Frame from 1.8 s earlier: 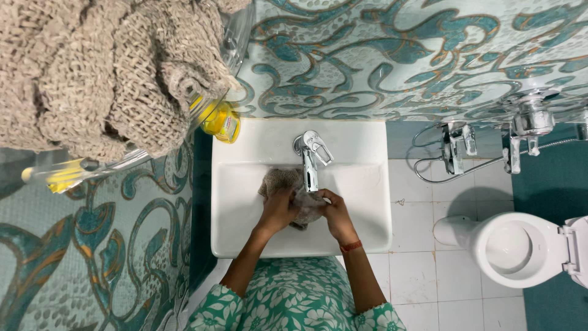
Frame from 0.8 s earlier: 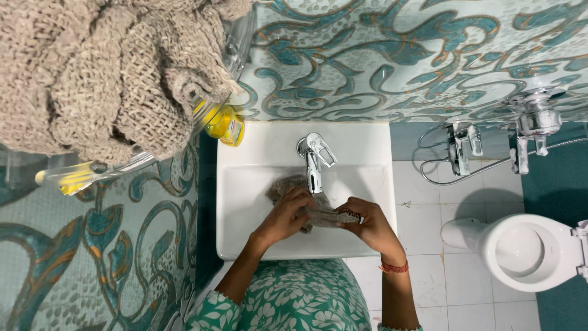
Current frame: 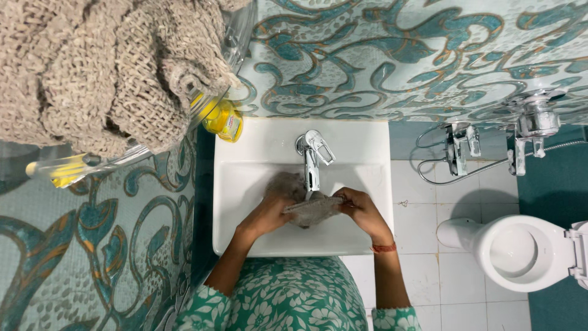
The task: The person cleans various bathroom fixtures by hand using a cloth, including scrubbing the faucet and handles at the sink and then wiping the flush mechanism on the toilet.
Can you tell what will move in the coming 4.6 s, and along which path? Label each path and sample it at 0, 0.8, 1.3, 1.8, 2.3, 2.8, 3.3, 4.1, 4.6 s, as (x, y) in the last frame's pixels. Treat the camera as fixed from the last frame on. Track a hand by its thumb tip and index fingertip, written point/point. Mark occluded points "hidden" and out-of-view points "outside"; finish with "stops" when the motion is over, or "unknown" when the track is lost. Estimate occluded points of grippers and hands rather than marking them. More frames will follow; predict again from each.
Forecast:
wet beige knitted cloth with maroon trim: (305, 204) (305, 197) (288, 186) (290, 183) (292, 196) (297, 193) (320, 183) (309, 194) (308, 198)
left hand: (295, 215)/(296, 203) (287, 177)/(286, 168) (310, 186)/(308, 178) (296, 174)/(298, 186) (286, 172)/(287, 185) (274, 183)/(272, 184) (255, 165)/(253, 161) (287, 217)/(281, 182) (288, 188)/(299, 178)
right hand: (336, 207)/(332, 203) (325, 184)/(324, 174) (318, 179)/(306, 178) (298, 189)/(299, 195) (298, 204)/(298, 193) (323, 210)/(323, 202) (367, 179)/(358, 167) (358, 200)/(349, 192) (319, 192)/(322, 176)

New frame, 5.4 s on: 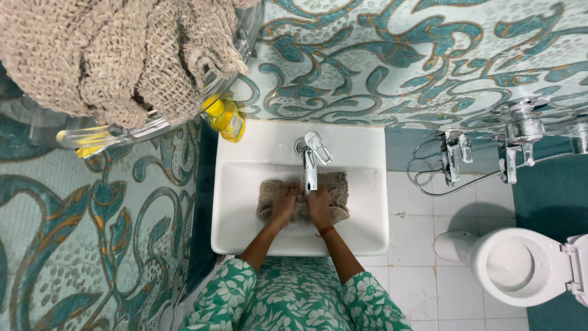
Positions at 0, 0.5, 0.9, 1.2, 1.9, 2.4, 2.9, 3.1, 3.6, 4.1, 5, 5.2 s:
wet beige knitted cloth with maroon trim: (301, 201) (297, 198) (302, 200) (299, 201) (303, 202) (301, 204) (297, 198) (299, 197) (295, 204) (293, 212) (288, 207) (296, 202)
left hand: (299, 185)/(302, 195) (288, 181)/(289, 178) (270, 176)/(291, 176) (287, 182)/(295, 181) (270, 192)/(274, 186) (290, 193)/(292, 195) (302, 210)/(296, 205) (305, 216)/(298, 206) (297, 186)/(300, 196) (260, 175)/(273, 200) (253, 179)/(266, 196) (292, 218)/(288, 197)
right hand: (312, 190)/(311, 192) (298, 192)/(311, 177) (294, 192)/(293, 189) (297, 192)/(295, 196) (332, 200)/(329, 189) (314, 207)/(317, 195) (312, 207)/(308, 197) (306, 215)/(305, 206) (312, 183)/(304, 164) (282, 219)/(310, 188) (298, 215)/(307, 182) (308, 207)/(303, 177)

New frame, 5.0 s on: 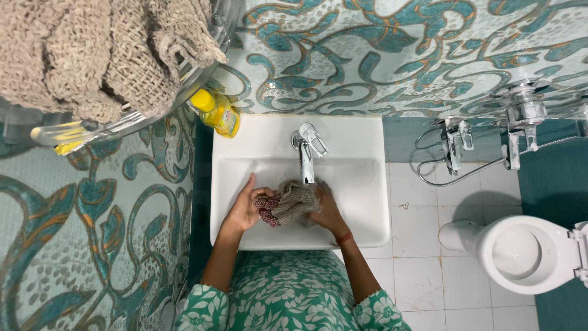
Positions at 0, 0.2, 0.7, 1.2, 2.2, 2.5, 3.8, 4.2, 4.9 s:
wet beige knitted cloth with maroon trim: (291, 202) (299, 197) (285, 191) (266, 187) (259, 189) (259, 187) (300, 204) (298, 198) (313, 203)
left hand: (255, 176)/(269, 193) (295, 214)/(291, 193) (287, 204)/(289, 188) (272, 202)/(271, 183) (268, 196)/(258, 195) (267, 196)/(260, 193) (303, 211)/(300, 189) (281, 189)/(284, 183) (287, 198)/(284, 193)
right hand: (301, 211)/(309, 177) (311, 202)/(305, 172) (299, 184)/(299, 172) (313, 176)/(304, 174) (311, 190)/(302, 177) (309, 188)/(305, 177) (319, 197)/(331, 179) (326, 197)/(329, 182) (349, 204)/(346, 194)

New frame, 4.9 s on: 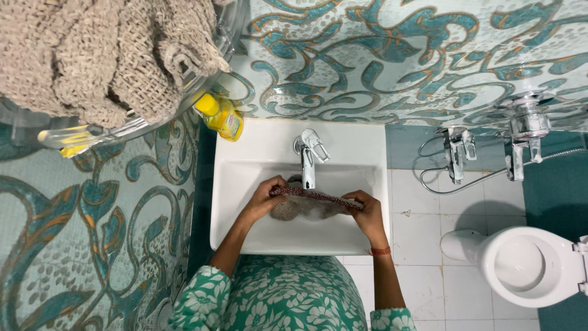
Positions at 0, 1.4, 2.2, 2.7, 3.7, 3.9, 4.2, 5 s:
wet beige knitted cloth with maroon trim: (311, 204) (303, 200) (290, 196) (289, 194) (297, 204) (300, 202) (305, 196) (312, 196)
left hand: (285, 198)/(282, 193) (298, 201)/(291, 195) (262, 181)/(278, 172) (274, 180)/(286, 171) (300, 221)/(303, 189) (288, 209)/(287, 178) (282, 209)/(284, 184) (278, 225)/(278, 198)
right hand: (347, 206)/(344, 197) (329, 198)/(332, 191) (282, 212)/(297, 203) (300, 190)/(296, 187) (314, 179)/(312, 191) (323, 170)/(319, 184) (344, 166)/(338, 179) (378, 166)/(374, 176)

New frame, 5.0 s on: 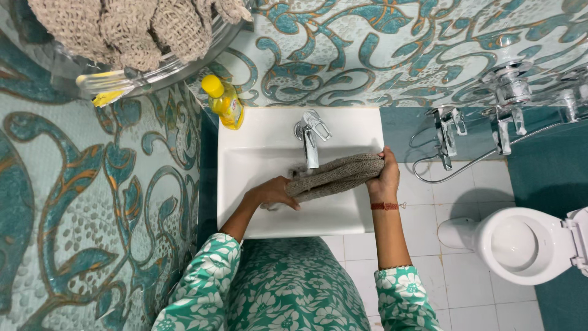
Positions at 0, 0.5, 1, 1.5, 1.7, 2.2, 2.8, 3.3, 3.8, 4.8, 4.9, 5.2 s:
wet beige knitted cloth with maroon trim: (326, 179) (320, 185) (311, 192) (316, 189) (329, 191) (312, 192) (298, 191) (299, 190) (299, 188) (281, 197) (281, 198) (285, 194)
left hand: (296, 209)/(292, 186) (285, 202)/(286, 191) (277, 186)/(267, 175) (328, 206)/(321, 172) (317, 200)/(315, 170) (286, 173)/(300, 174) (294, 168)/(300, 172) (291, 169)/(291, 174) (283, 166)/(276, 175) (311, 199)/(300, 186) (311, 200)/(301, 189) (291, 182)/(293, 183)
right hand: (388, 146)/(385, 155) (386, 161)/(382, 168) (367, 172)/(361, 176) (347, 183)/(341, 182) (362, 180)/(355, 177) (345, 181)/(337, 173) (307, 180)/(307, 177) (298, 172)/(300, 170) (323, 185)/(322, 174) (308, 167)/(310, 160) (316, 171)/(311, 165) (310, 170)/(302, 172)

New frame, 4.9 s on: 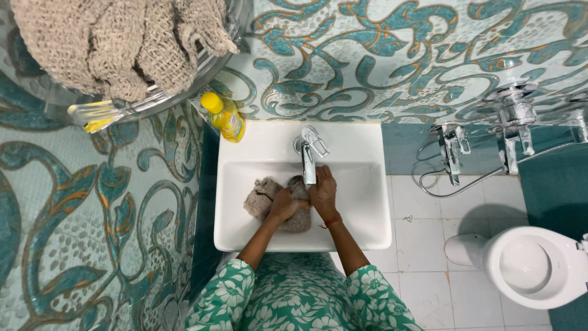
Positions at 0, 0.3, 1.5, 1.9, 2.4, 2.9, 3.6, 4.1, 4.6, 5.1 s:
wet beige knitted cloth with maroon trim: (279, 203) (284, 200) (294, 203) (296, 201) (322, 213) (301, 203) (319, 198) (324, 205) (312, 202) (349, 217)
left hand: (308, 207)/(299, 195) (290, 187)/(292, 189) (299, 184)/(312, 189) (306, 190)/(312, 193) (340, 202)/(343, 208) (342, 205)/(328, 209) (340, 176)/(339, 188) (349, 210)/(342, 199) (344, 215)/(349, 204) (347, 210)/(363, 203)
right hand: (314, 178)/(310, 172) (308, 177)/(300, 178) (331, 154)/(328, 143) (332, 164)/(324, 155) (339, 177)/(338, 173) (332, 177)/(326, 180) (342, 188)/(332, 170) (358, 187)/(353, 174) (349, 223)/(349, 216) (346, 232)/(349, 233)

